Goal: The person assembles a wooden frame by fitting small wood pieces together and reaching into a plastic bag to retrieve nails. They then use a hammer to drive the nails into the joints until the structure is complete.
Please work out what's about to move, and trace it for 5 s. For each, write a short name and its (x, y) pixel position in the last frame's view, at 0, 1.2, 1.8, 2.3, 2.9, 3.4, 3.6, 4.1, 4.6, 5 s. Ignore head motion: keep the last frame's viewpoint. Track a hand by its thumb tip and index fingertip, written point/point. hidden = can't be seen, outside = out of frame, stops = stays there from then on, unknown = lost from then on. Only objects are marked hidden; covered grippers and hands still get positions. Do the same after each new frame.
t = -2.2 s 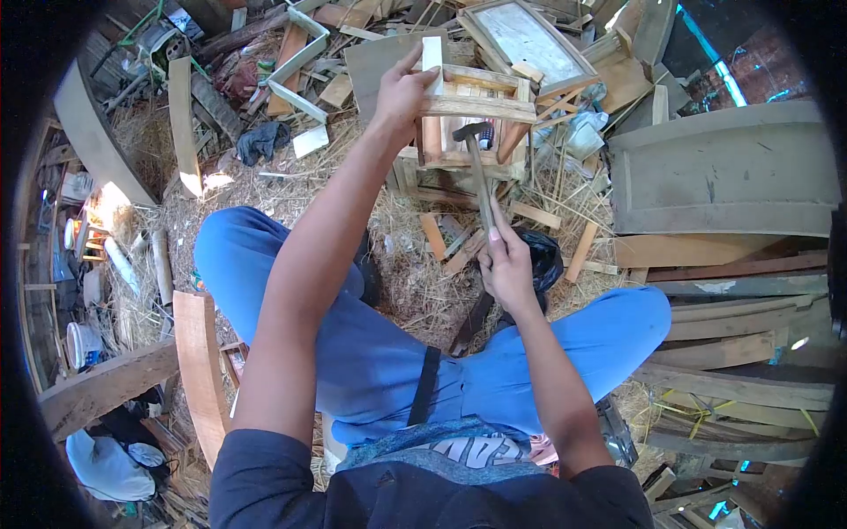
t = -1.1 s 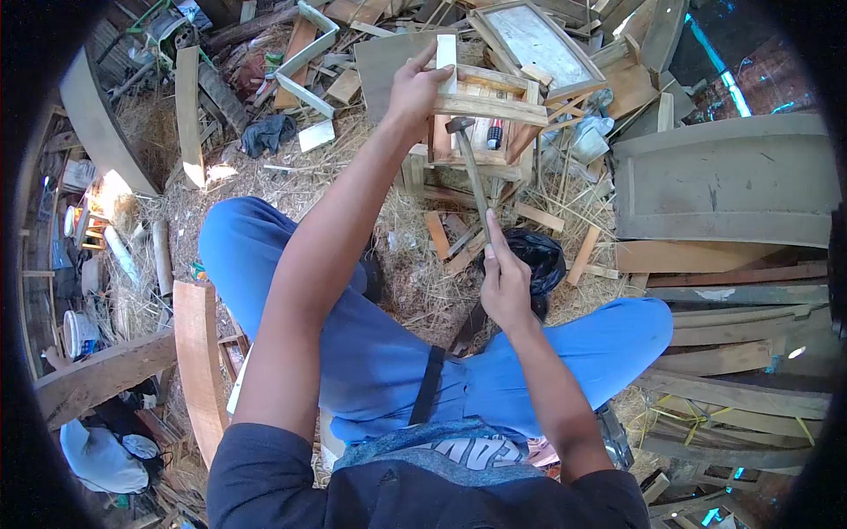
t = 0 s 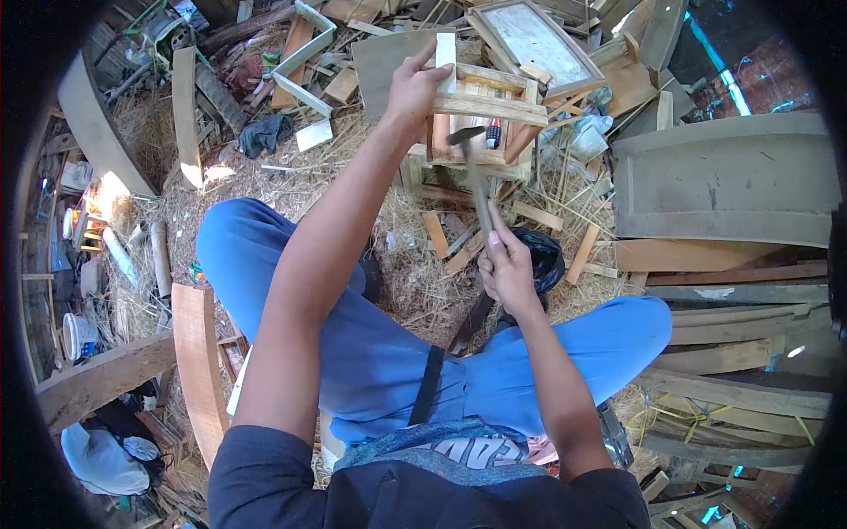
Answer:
right hand: (492, 232)/(492, 202) (507, 228)/(501, 202) (508, 236)/(499, 210) (508, 236)/(498, 208) (509, 232)/(500, 203) (510, 232)/(501, 205) (508, 233)/(499, 206) (500, 248)/(501, 212) (498, 248)/(498, 210) (493, 250)/(489, 215)

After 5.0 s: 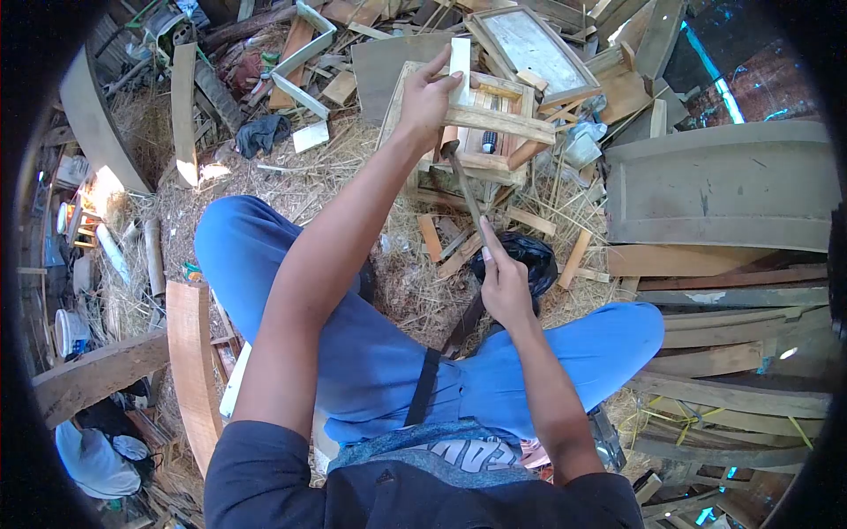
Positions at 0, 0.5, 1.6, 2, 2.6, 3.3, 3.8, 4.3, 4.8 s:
hammer with wooden handle: (468, 197) (470, 198) (472, 195) (478, 194) (471, 207) (457, 210) (481, 192) (494, 184) (493, 181)
right hand: (489, 253)/(485, 218) (486, 253)/(485, 213) (491, 238)/(491, 205) (495, 235)/(490, 208) (484, 243)/(481, 220) (462, 241)/(446, 260) (483, 233)/(467, 242) (530, 244)/(521, 202) (527, 244)/(518, 202)

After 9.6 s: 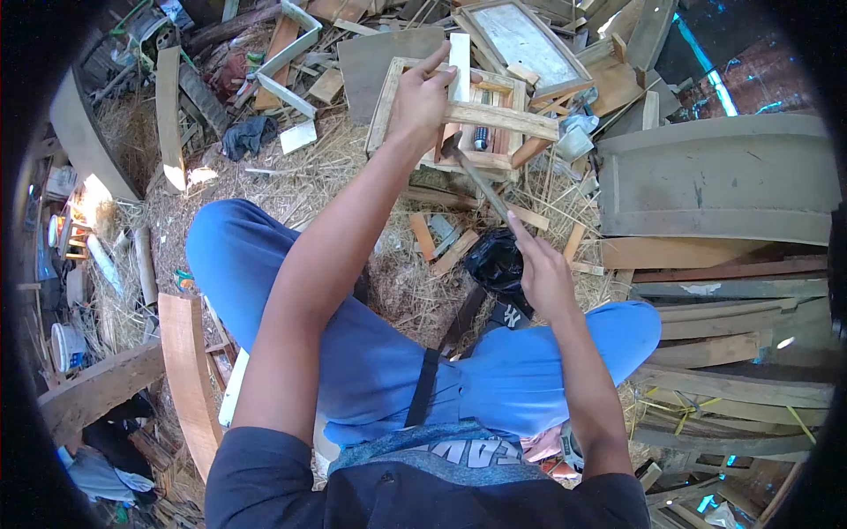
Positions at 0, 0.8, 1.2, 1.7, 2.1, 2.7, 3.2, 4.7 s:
hammer with wooden handle: (486, 189) (485, 192) (494, 185) (491, 191) (501, 181) (502, 190) (494, 194) (507, 190)
right hand: (528, 251)/(512, 209) (525, 254)/(514, 212) (528, 249)/(522, 207) (531, 250)/(517, 211) (530, 243)/(525, 202) (523, 233)/(518, 205) stops

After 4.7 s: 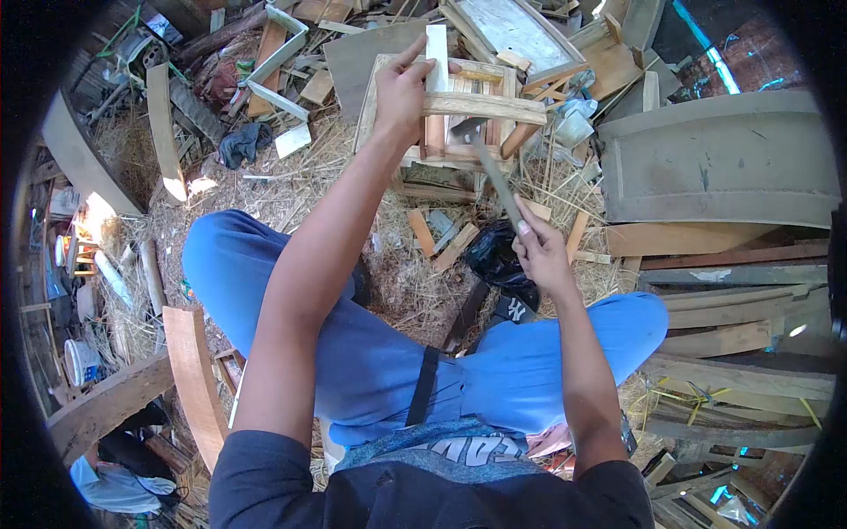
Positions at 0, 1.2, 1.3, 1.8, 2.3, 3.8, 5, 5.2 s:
hammer with wooden handle: (499, 183) (467, 194) (479, 191) (468, 190) (470, 186) (438, 138) stops
right hand: (516, 224)/(510, 196) (504, 247)/(496, 211) (509, 244)/(502, 210) (502, 245)/(498, 210) (503, 248)/(502, 211) (431, 151)/(439, 147) stops

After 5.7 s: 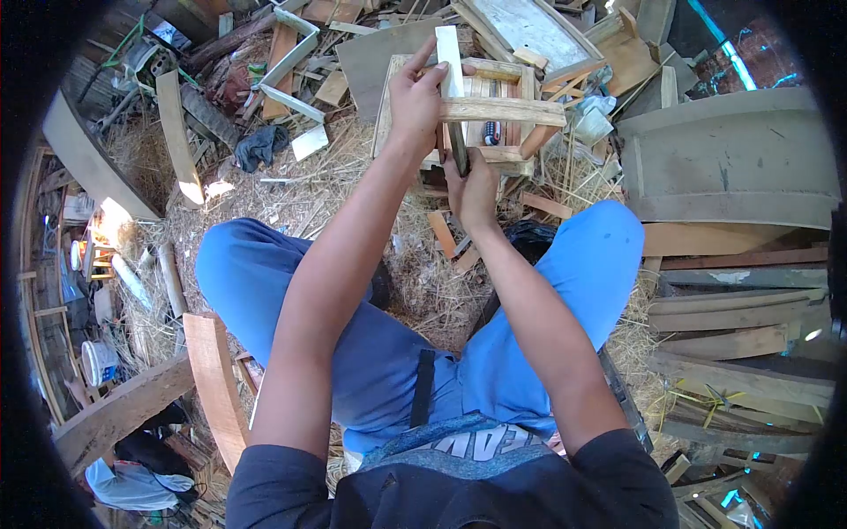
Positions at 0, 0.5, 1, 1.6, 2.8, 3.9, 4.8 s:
hammer with wooden handle: (458, 143) (476, 149) (493, 195) (489, 189) (488, 189) (497, 206) (624, 174)
right hand: (450, 157)/(456, 153) (473, 179)/(479, 170) (512, 246)/(512, 208) (514, 245)/(510, 208) (516, 249)/(511, 207) (530, 261)/(522, 219) (644, 233)/(646, 184)

